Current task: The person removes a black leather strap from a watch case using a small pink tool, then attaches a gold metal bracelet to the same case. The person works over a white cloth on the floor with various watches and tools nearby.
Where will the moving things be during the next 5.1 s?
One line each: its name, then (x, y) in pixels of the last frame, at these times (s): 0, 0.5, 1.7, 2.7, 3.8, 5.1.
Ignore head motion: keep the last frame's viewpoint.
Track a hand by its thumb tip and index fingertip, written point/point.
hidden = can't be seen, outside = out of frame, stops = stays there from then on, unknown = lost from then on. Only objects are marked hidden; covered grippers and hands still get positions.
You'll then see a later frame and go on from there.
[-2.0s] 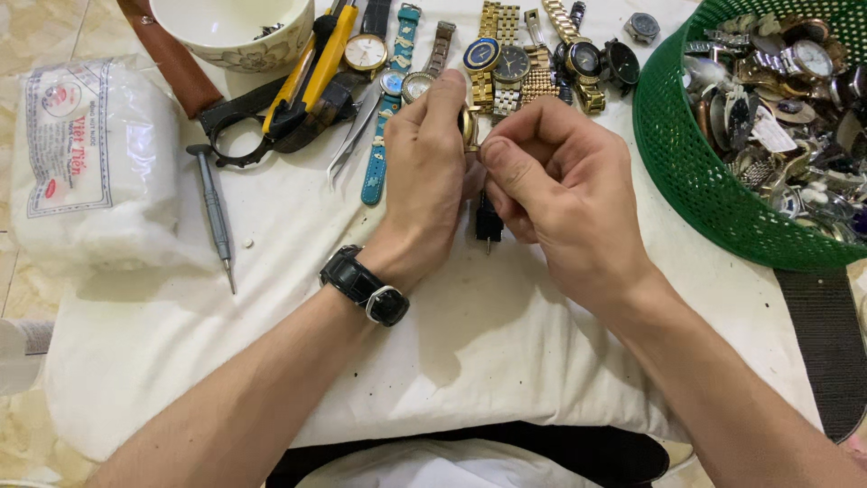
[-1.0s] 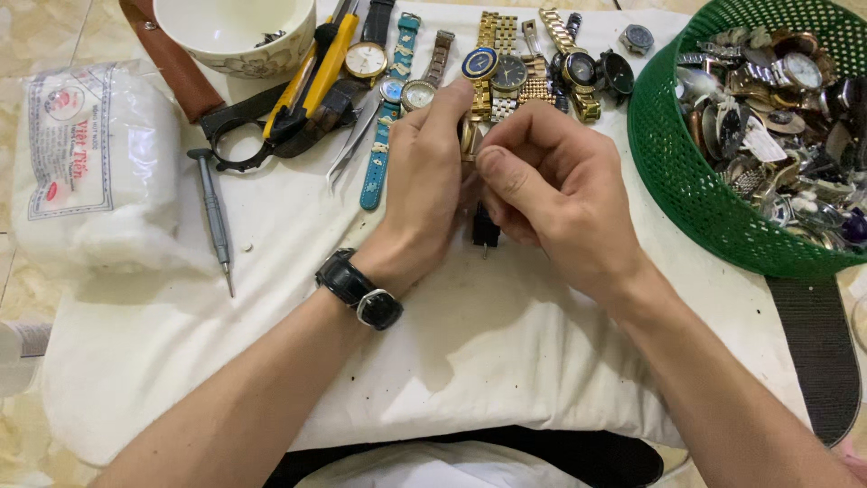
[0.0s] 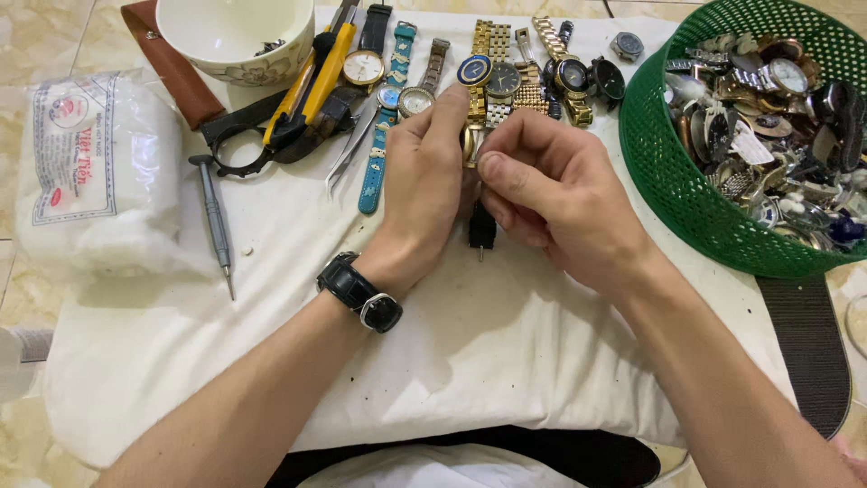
gold watch case: (470, 144) (471, 141) (467, 140) (473, 141) (481, 85) (444, 93)
pink tweezers: hidden hidden (519, 188) hidden (561, 161) (541, 151)
black leather strap half with buckle: (482, 225) (482, 225) (482, 225) (482, 225) (482, 225) (508, 176)
left hand: (460, 86)/(435, 150) (455, 87)/(437, 150) (466, 76)/(477, 161) (462, 76)/(430, 145) (478, 77)/(478, 93) (443, 79)/(436, 73)
right hand: (483, 158)/(486, 167) (487, 154)/(500, 161) (504, 128)/(479, 151) (494, 127)/(498, 151) (534, 105)/(526, 109) (484, 184)/(491, 156)

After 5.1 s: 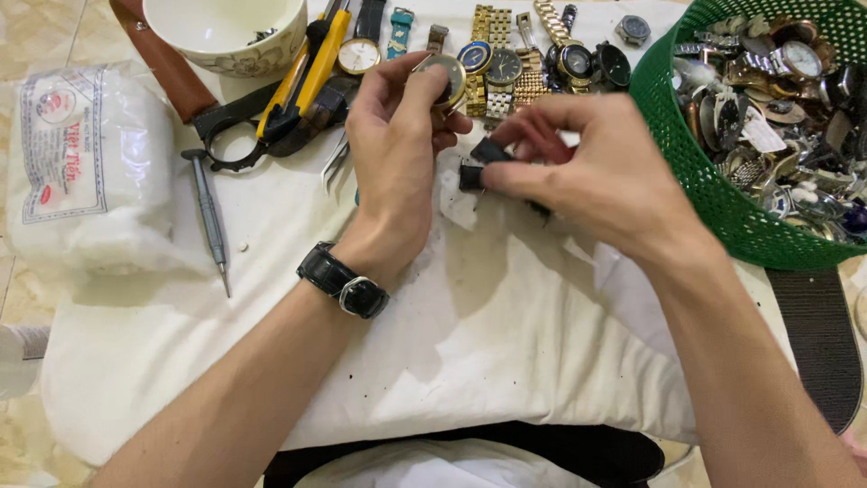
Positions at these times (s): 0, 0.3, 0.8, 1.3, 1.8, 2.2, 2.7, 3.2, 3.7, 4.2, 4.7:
gold watch case: (440, 81) (453, 79) (474, 94) (480, 94) (478, 91) (478, 91) (478, 93) (477, 93) (479, 94) (476, 94) (459, 83)
pink tweezers: (542, 141) (548, 127) (559, 102) (562, 103) (559, 104) (562, 112) (565, 115) (563, 116) (562, 115) (550, 113) (555, 132)
black leather strap half with buckle: (507, 168) (514, 102) (542, 81) (544, 83) (541, 86) (539, 85) (539, 86) (537, 88) (539, 89) (536, 91) (524, 126)
left hand: (439, 67)/(433, 60) (450, 64)/(445, 57) (481, 95)/(479, 38) (477, 84)/(485, 69) (474, 82)/(480, 62) (480, 82)/(482, 63) (477, 84)/(483, 62) (480, 83)/(485, 63) (483, 83)/(486, 62) (482, 81)/(486, 66) (458, 74)/(449, 46)
right hand: (483, 176)/(490, 148) (504, 123)/(503, 90) (540, 98)/(517, 48) (545, 103)/(518, 52) (549, 108)/(517, 55) (548, 105)/(516, 52) (544, 105)/(517, 55) (544, 108)/(516, 49) (541, 104)/(515, 57) (536, 111)/(510, 61) (532, 135)/(517, 117)

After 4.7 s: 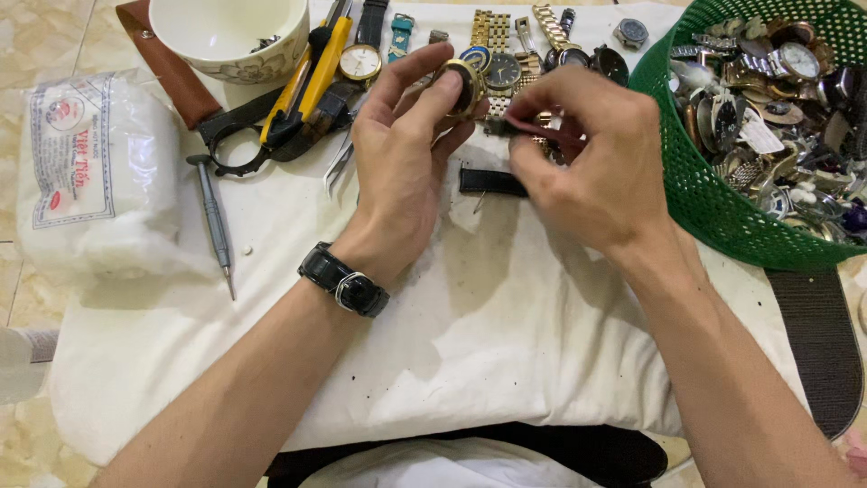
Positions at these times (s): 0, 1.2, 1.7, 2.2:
gold watch case: (458, 88) (437, 92) (466, 83) (459, 100)
pink tweezers: (553, 136) (522, 170) (526, 94) hidden
black leather strap half with buckle: (522, 130) (519, 172) (507, 188) (507, 188)
left hand: (457, 80)/(448, 52) (436, 87)/(434, 57) (476, 85)/(461, 44) (466, 96)/(464, 55)
right hand: (530, 138)/(516, 121) (511, 182)/(487, 173) (536, 71)/(535, 90) (550, 54)/(535, 105)

